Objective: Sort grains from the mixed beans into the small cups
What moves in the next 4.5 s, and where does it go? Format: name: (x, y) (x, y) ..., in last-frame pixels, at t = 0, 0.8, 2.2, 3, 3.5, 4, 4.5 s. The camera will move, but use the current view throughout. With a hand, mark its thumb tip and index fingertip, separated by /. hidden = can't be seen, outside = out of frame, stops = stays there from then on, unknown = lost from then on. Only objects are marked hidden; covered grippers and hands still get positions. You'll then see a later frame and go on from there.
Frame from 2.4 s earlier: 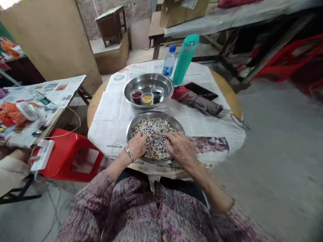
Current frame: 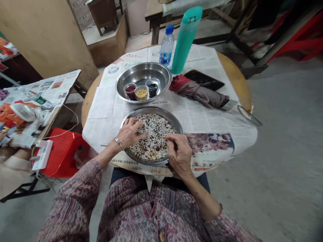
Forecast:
left hand: (144, 134)/(143, 126) (149, 149)/(156, 150) (146, 150)/(145, 135) (138, 149)/(139, 151) (157, 142)/(160, 132) (139, 132)/(141, 134) (145, 138)/(149, 140)

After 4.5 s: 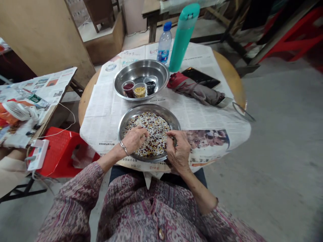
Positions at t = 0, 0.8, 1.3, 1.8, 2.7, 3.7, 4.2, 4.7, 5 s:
left hand: (144, 136)/(147, 137) (145, 129)/(143, 127) (157, 139)/(161, 138) (157, 128)/(155, 117) (153, 141)/(158, 128) (150, 136)/(155, 134) (150, 136)/(154, 137) (157, 144)/(166, 146) (145, 124)/(146, 124)

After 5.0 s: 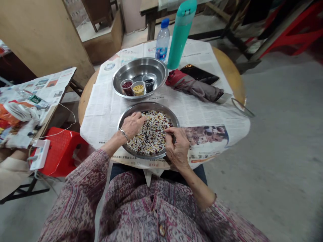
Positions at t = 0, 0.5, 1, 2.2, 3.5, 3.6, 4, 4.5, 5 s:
left hand: (143, 122)/(145, 122) (150, 139)/(155, 135) (147, 118)/(150, 118) (150, 137)/(152, 136) (168, 142)/(169, 129) (165, 148)/(166, 140) (141, 130)/(142, 128) (143, 142)/(143, 144) (146, 139)/(150, 136)

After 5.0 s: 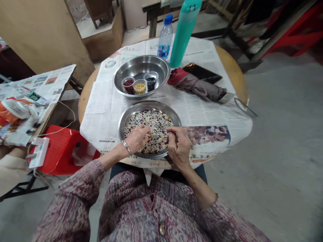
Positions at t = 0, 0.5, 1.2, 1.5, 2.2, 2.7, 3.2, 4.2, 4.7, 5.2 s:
left hand: (147, 138)/(151, 135) (153, 137)/(157, 129) (146, 144)/(151, 148) (145, 129)/(147, 120) (161, 141)/(168, 140) (139, 137)/(138, 126) (160, 132)/(164, 130) (132, 129)/(135, 132) (126, 121)/(126, 116) (124, 122)/(130, 118)

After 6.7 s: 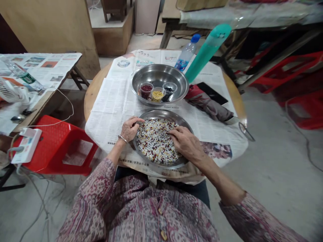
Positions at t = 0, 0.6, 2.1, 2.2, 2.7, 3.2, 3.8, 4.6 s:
right hand: (171, 135)/(167, 134) (147, 137)/(141, 137) (147, 138)/(145, 136) (143, 146)/(141, 144) (174, 135)/(171, 133) (164, 139)/(159, 137) (163, 142)/(153, 143) (164, 143)/(160, 145)

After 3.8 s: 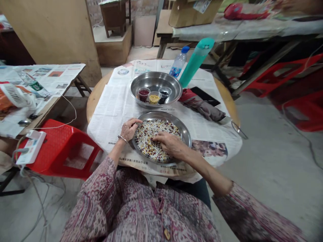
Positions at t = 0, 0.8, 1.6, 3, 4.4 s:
right hand: (160, 142)/(151, 143) (162, 142)/(158, 144) (144, 150)/(138, 150) (156, 123)/(155, 120) (162, 132)/(157, 128)

